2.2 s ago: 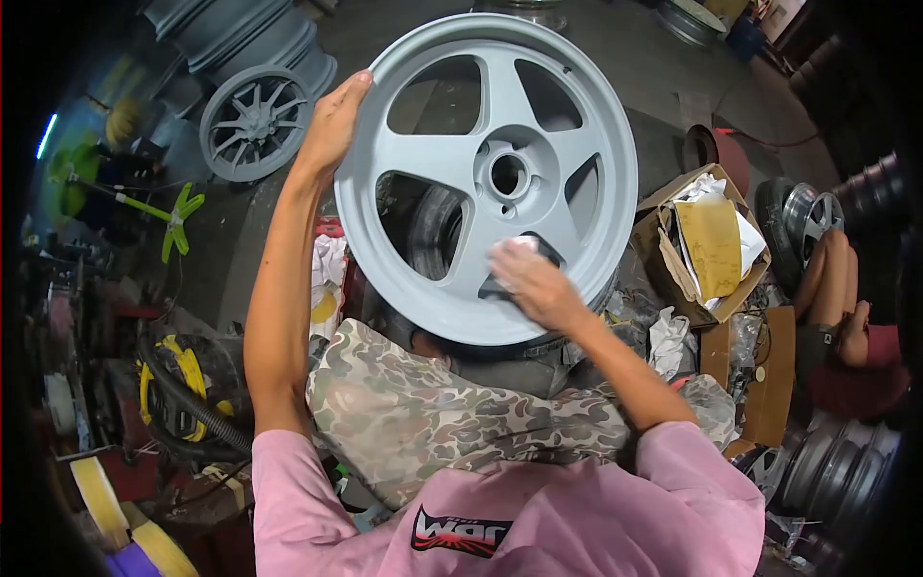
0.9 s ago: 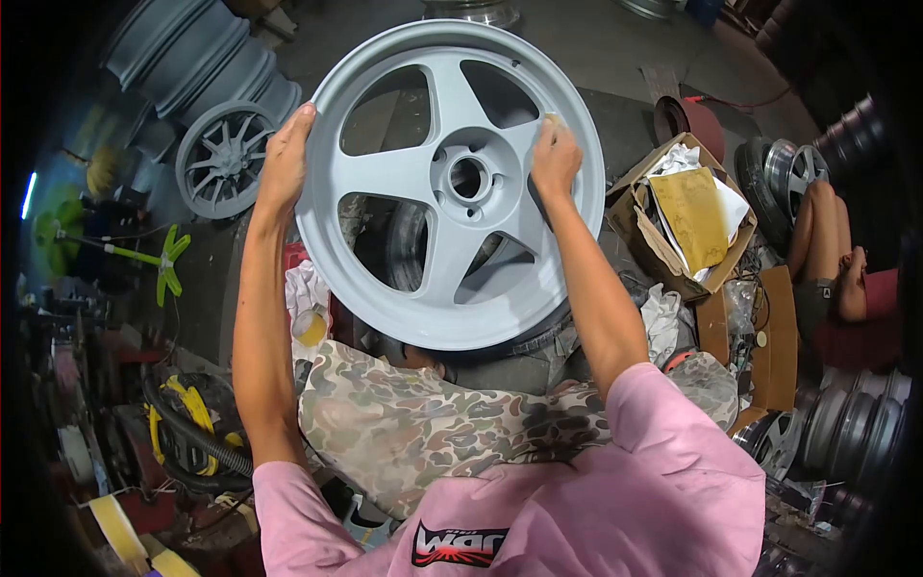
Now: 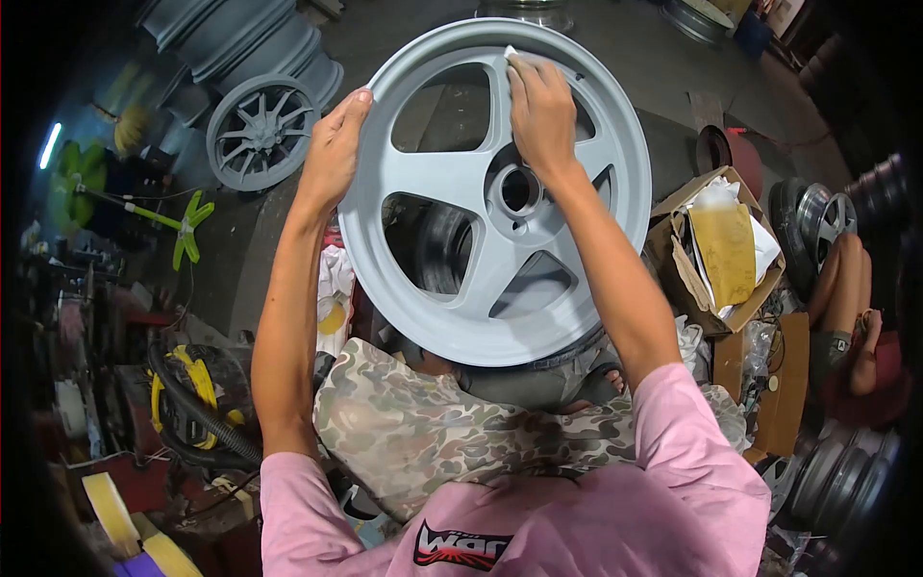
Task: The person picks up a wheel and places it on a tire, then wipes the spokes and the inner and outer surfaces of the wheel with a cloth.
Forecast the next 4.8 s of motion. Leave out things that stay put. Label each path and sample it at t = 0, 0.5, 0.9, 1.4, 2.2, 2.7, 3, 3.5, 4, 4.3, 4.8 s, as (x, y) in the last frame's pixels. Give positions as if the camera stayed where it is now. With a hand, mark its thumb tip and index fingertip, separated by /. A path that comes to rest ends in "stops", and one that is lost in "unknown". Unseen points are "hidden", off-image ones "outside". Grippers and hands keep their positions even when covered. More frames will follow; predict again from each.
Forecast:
grey five-spoke wheel: (499, 190) (487, 189) (492, 191) (494, 189) (493, 188) (488, 193) (492, 204) (488, 204) (485, 213) stops
small white and tan wiping pad: (513, 58) (420, 224) (470, 54) (476, 52) (524, 57) (600, 120) (589, 286) (590, 281) (480, 310) (408, 295) (436, 318)
right hand: (510, 76)/(511, 59) (446, 245)/(428, 240) (479, 86)/(462, 64) (492, 73)/(467, 57) (533, 70)/(522, 52) (600, 129)/(601, 119) (591, 276)/(598, 279) (596, 298)/(592, 291) (489, 323)/(477, 308) (420, 304)/(402, 289) (450, 331)/(431, 315)

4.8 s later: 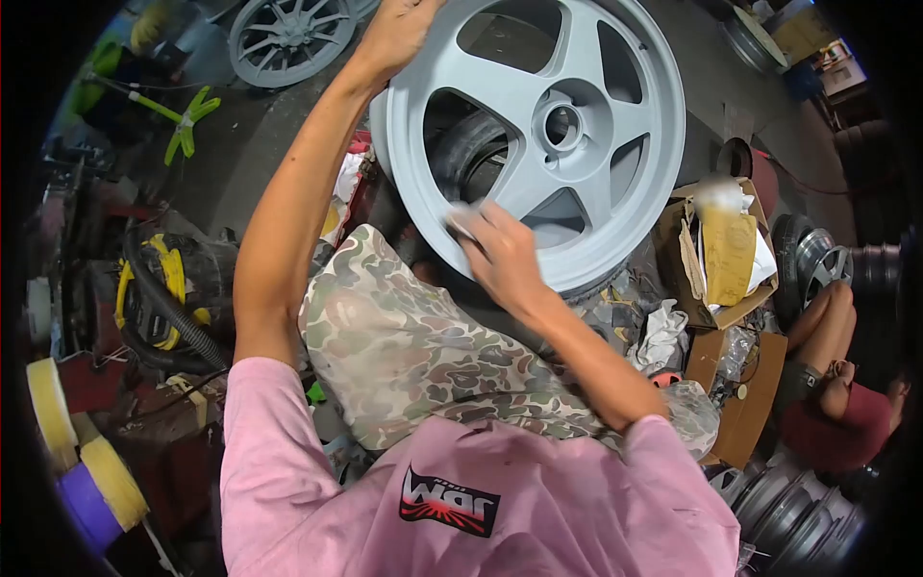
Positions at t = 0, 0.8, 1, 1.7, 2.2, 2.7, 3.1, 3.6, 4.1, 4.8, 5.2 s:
grey five-spoke wheel: (537, 131) (539, 127) (542, 125) (543, 127) (553, 130) (545, 117) (559, 115) (570, 110) (559, 116) (565, 130) (567, 154)
small white and tan wiping pad: (460, 224) (441, 170) (580, 260) (533, 304) (472, 251) (551, 264) (682, 128) outside (689, 128) (659, 104) (529, 288)
left hand: outside outside outside outside outside (429, 7)/(431, 9) (432, 7)/(425, 5) outside/(449, 4) (448, 22)/(444, 3) (449, 38)/(443, 18) (505, 41)/(498, 18)
right hand: (470, 240)/(457, 218) (446, 178)/(442, 173) (583, 278)/(564, 264) (532, 312)/(521, 291) (464, 278)/(458, 253) (533, 292)/(533, 275) (674, 126)/(676, 122) outside (680, 148)/(676, 126) (666, 125)/(652, 101) (545, 283)/(540, 290)

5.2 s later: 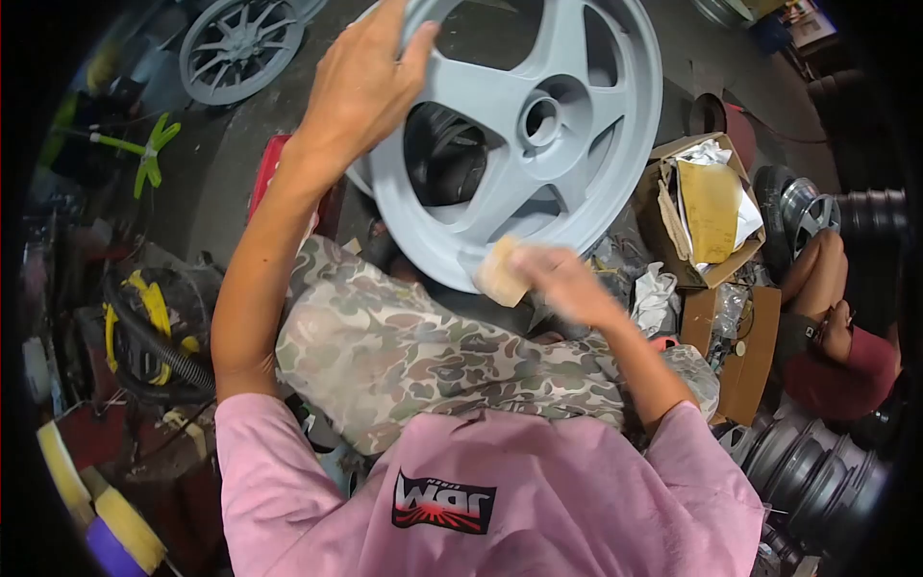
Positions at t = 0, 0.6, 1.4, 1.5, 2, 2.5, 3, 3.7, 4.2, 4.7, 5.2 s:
grey five-spoke wheel: (516, 127) (552, 150) (626, 184) (626, 184) (593, 154) (597, 154) (589, 150) (595, 155) (615, 162) (529, 137) (566, 153)
small white and tan wiping pad: (502, 271) (546, 235) (603, 189) (581, 206) (604, 156) (558, 208) (563, 162) (593, 144) (586, 177) (601, 203) (554, 261)
left hand: (432, 18)/outside (545, 282)/(564, 263) (579, 193)/(606, 164) (603, 112)/(643, 78) (575, 74)/(583, 22) (559, 72)/(576, 27) (532, 46)/(543, 6) (544, 59)/(564, 14) (561, 120)/(553, 77) (498, 304)/(480, 309) (469, 125)/(425, 149)
right hand: (518, 263)/(514, 272) (522, 297)/(513, 286) (612, 222)/(609, 200) (581, 220)/(580, 201) (612, 182)/(595, 164) (564, 239)/(557, 210) (562, 166)/(550, 171) (602, 151)/(591, 129) (597, 205)/(580, 174) (605, 199)/(591, 200) (567, 238)/(540, 246)

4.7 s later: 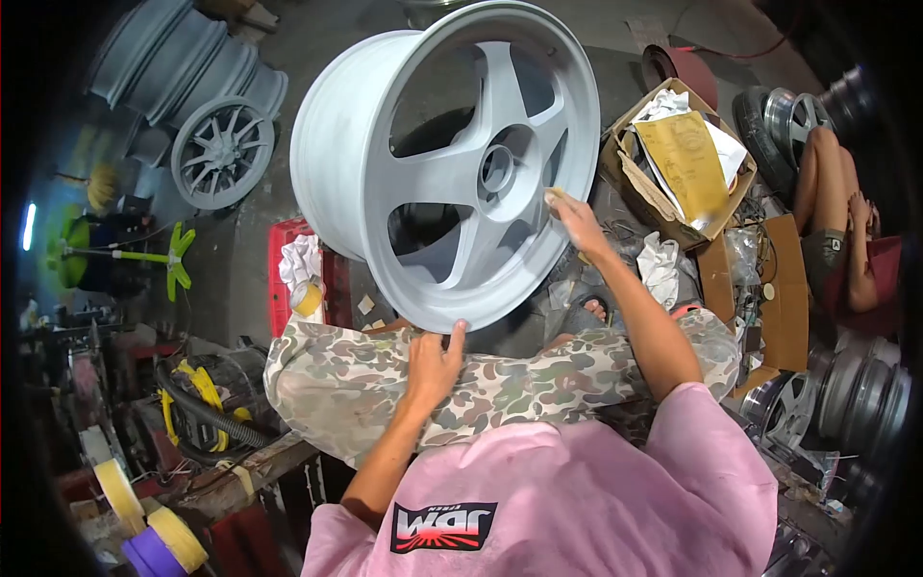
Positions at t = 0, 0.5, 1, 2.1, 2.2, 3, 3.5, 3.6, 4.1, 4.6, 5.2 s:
grey five-spoke wheel: (459, 164) (476, 169) (456, 190) (421, 173) (421, 169) (414, 167) (415, 165) (414, 163) (410, 168) (414, 161) (418, 159)
small white and tan wiping pad: (555, 198) (520, 269) (542, 209) (494, 220) (508, 197) (453, 185) (424, 149) (430, 148) (492, 154) (403, 215) (416, 169)
left hand: (462, 325)/(453, 334) (338, 197)/(326, 224) (417, 99)/(376, 132) (327, 67)/(303, 87) (322, 63)/(299, 81) (312, 69)/(295, 85) (312, 69)/(295, 83) (310, 65)/(294, 78) (308, 67)/(294, 76) (299, 66)/(294, 70) (313, 63)/(317, 68)
right hand: (554, 193)/(548, 199) (523, 245)/(506, 259) (528, 234)/(523, 219) (490, 224)/(484, 216) (508, 203)/(503, 184) (449, 198)/(444, 185) (416, 172)/(422, 162) (423, 183)/(427, 174) (494, 173)/(492, 163) (407, 249)/(389, 226) (420, 220)/(399, 197)

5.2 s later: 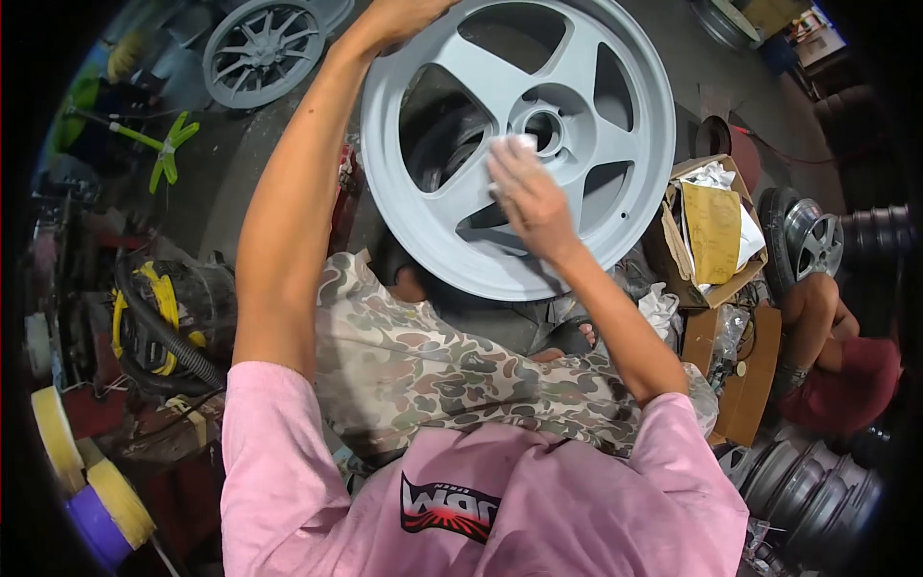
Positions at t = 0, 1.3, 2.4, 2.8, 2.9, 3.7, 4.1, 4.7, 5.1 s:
small white and tan wiping pad: (516, 147) (583, 46) (590, 210) (603, 239) (627, 203) (487, 263) (474, 248) (420, 213) (411, 193)
left hand: outside outside/(443, 9) outside/(435, 5) outside/(441, 4) outside/(437, 3) outside outside/(445, 4) stops
right hand: (497, 198)/(488, 167) (560, 60)/(568, 39) (569, 230)/(579, 205) (600, 262)/(602, 244) (624, 229)/(627, 207) (513, 238)/(486, 254) (479, 263)/(481, 256) (422, 228)/(417, 213) (408, 211)/(403, 198)

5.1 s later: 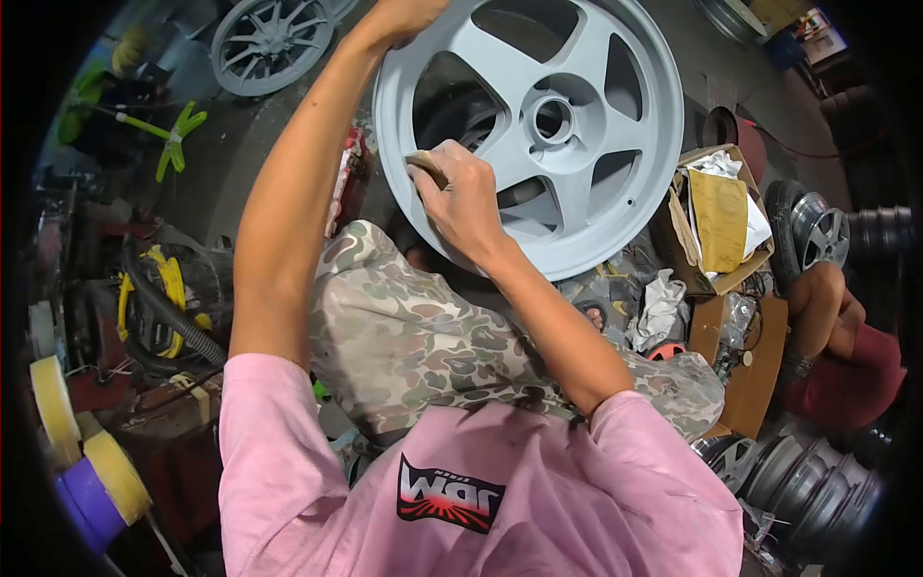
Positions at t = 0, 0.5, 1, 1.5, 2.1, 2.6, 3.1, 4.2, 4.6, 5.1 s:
small white and tan wiping pad: (427, 166) (478, 265) (477, 260) (474, 253) (596, 260) (654, 213) (528, 282) (678, 133) (669, 137) (629, 11)
right hand: (423, 184)/(419, 171) (482, 285)/(471, 265) (487, 274)/(472, 255) (487, 265)/(462, 240) (610, 274)/(594, 258) (655, 222)/(649, 217) (541, 295)/(534, 280) (672, 137)/(672, 131) (671, 149)/(673, 133) (624, 23)/(625, 1)

